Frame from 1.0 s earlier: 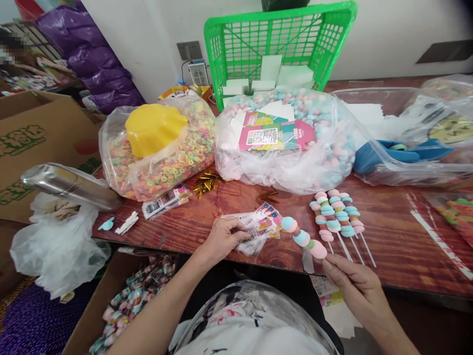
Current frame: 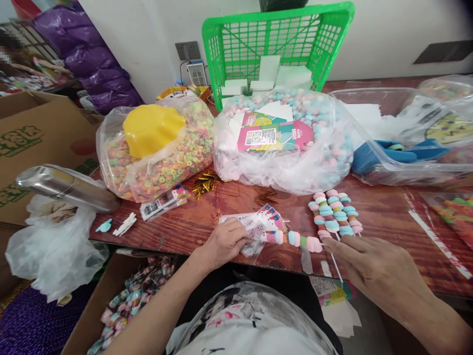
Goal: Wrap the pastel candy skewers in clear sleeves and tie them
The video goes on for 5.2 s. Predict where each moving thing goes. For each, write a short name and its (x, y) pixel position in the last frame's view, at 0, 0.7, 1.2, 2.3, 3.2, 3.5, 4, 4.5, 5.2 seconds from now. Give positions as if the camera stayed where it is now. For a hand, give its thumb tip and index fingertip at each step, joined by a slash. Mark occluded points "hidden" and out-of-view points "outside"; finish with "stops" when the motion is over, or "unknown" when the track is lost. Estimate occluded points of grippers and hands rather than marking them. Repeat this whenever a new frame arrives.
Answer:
pastel candy skewer: (294, 239) (277, 243) (273, 240) (246, 235) (244, 247) (245, 252) (237, 247) (208, 242) (198, 237)
clear printed sleeve: (256, 235) (261, 242) (262, 242) (244, 236) (243, 247) (244, 253) (237, 247) (211, 243) (200, 238)
left hand: (249, 238)/(249, 243) (269, 248)/(265, 243) (281, 268)/(267, 249) (246, 249)/(246, 240) (260, 274)/(247, 258) (258, 292)/(244, 264) (254, 265)/(247, 251) (220, 263)/(212, 255) (206, 242)/(214, 236)
right hand: (342, 249)/(325, 242) (333, 258)/(310, 250) (315, 242)/(304, 245) (283, 224)/(274, 233) (278, 245)/(270, 252) (275, 252)/(270, 255) (254, 244)/(251, 248) (232, 230)/(229, 235) (221, 214)/(222, 222)

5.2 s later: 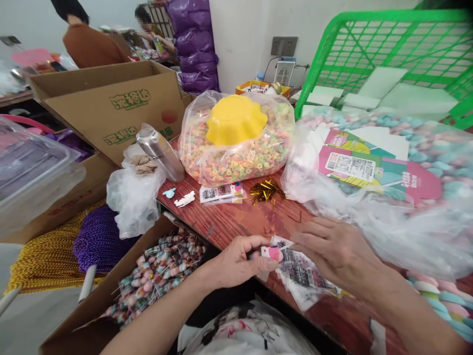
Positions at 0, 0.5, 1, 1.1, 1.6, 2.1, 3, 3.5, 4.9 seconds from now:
pastel candy skewer: (266, 253) (281, 271) (297, 280) (299, 289) (304, 302) (299, 289) (299, 292) (325, 343) (309, 284)
clear printed sleeve: (264, 253) (279, 271) (293, 278) (294, 287) (299, 301) (292, 285) (297, 291) (320, 344) (301, 279)
left hand: (283, 270)/(279, 259) (307, 301)/(304, 275) (309, 302)/(295, 285) (319, 321)/(304, 300) outside/(308, 319) (315, 317)/(295, 292) (300, 294)/(288, 286) outside (294, 292)/(309, 265)
right hand: (302, 243)/(298, 252) (331, 268)/(320, 277) (347, 281)/(342, 290) (355, 283)/(348, 294) (348, 301)/(347, 316) (369, 309)/(364, 318) (353, 310)/(345, 322) outside (364, 311)/(349, 310)

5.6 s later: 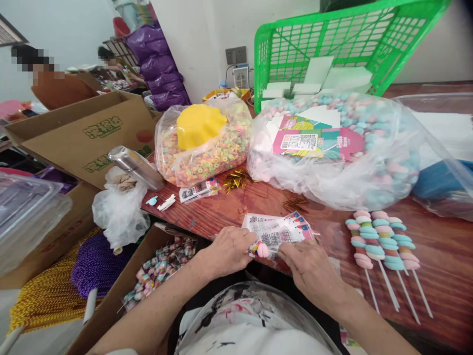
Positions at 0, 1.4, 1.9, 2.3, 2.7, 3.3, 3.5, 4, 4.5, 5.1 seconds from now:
pastel candy skewer: (258, 248) (261, 248) (265, 243) (258, 247) (257, 247) (252, 235) (253, 232) (253, 231) (266, 256) (267, 254)
clear printed sleeve: (254, 248) (257, 248) (256, 237) (250, 241) (250, 242) (251, 234) (252, 231) (249, 228) (262, 255) (264, 254)
left hand: (251, 252)/(251, 250) (274, 276)/(260, 261) (260, 243)/(257, 252) (259, 254)/(257, 258) (254, 256)/(255, 260) (257, 254)/(262, 259) (260, 253)/(262, 261) (263, 264)/(268, 273) (271, 278)/(263, 267) (274, 278)/(262, 268)
right hand: (289, 252)/(283, 261) (291, 251)/(279, 254) (293, 258)/(283, 253) (286, 263)/(279, 261) (283, 263)/(277, 263) (277, 254)/(273, 257) (278, 251)/(273, 259) (283, 253)/(276, 253) (308, 267)/(293, 264) (308, 265)/(291, 260)

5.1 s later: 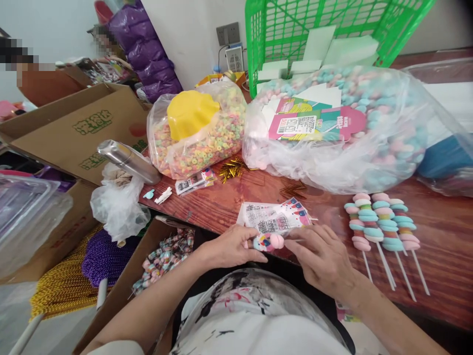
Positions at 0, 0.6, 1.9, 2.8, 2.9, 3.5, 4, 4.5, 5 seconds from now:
pastel candy skewer: (262, 242) (264, 241) hidden (254, 219) (249, 232) (245, 240) (268, 245) (233, 223) (220, 218)
clear printed sleeve: (259, 242) (264, 241) hidden (254, 219) (249, 232) (245, 240) (268, 245) (233, 223) (220, 218)
left hand: (268, 264)/(257, 255) (275, 253)/(264, 245) (286, 270)/(280, 264) (253, 212)/(263, 209) (251, 216)/(263, 226) (254, 222)/(249, 238) (270, 258)/(266, 265) (239, 214)/(235, 228) (229, 202)/(232, 212)
right hand: (303, 250)/(286, 246) (279, 239)/(273, 240) (291, 261)/(273, 262) (260, 221)/(259, 227) (261, 218)/(257, 220) (275, 218)/(261, 213) (282, 247)/(281, 257) (268, 183)/(264, 187) (261, 179)/(261, 185)

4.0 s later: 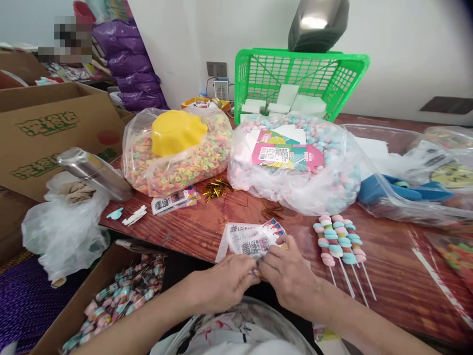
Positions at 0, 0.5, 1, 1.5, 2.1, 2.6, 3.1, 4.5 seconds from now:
pastel candy skewer: (256, 268) (222, 247) (208, 242) (224, 246) (237, 247) (233, 254) (238, 279) (253, 256)
clear printed sleeve: (256, 268) (222, 247) (208, 242) (224, 246) (237, 247) (233, 254) (238, 279) (253, 256)
gold twist tie: hidden hidden (246, 196) (227, 228) (235, 240) (240, 244) (249, 255) (252, 235)
left hand: (259, 282)/(254, 291) (229, 237)/(223, 252) (218, 224)/(219, 235) (234, 231)/(229, 246) (238, 245)/(230, 264) (240, 243)/(233, 259) (256, 263)/(252, 276) (233, 214)/(240, 207)
right hand: (269, 270)/(268, 280) (253, 205)/(249, 209) (248, 202)/(247, 207) (239, 235)/(222, 236) (245, 243)/(245, 226) (247, 248)/(244, 249) (258, 261)/(256, 268) (251, 243)/(259, 255)

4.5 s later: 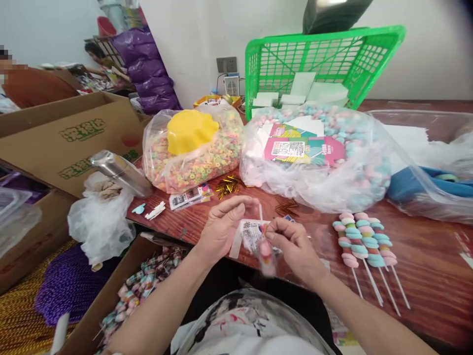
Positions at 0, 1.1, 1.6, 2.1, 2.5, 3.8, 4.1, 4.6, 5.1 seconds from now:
pastel candy skewer: (354, 236) (354, 236) (352, 233) (346, 260) (336, 255) (346, 266) (314, 258) (289, 253) (284, 242)
clear printed sleeve: (251, 234) (251, 234) (265, 227) (265, 229) (263, 228) (274, 243) (271, 242) (267, 244) (276, 238)
left hand: (244, 210)/(251, 203) (272, 243)/(278, 240) (267, 240)/(268, 246) (269, 243)/(271, 248) (270, 244)/(271, 250) (266, 236)/(268, 239) (268, 236)/(270, 239) (271, 240)/(272, 243) (279, 259)/(276, 233)
right hand: (264, 240)/(271, 251) (360, 265)/(366, 266) (383, 272)/(378, 272) (400, 273)/(388, 281) (366, 254)/(357, 260) (419, 283)/(393, 276) (387, 286)/(363, 275) (347, 278)/(324, 265) (333, 266)/(312, 254)

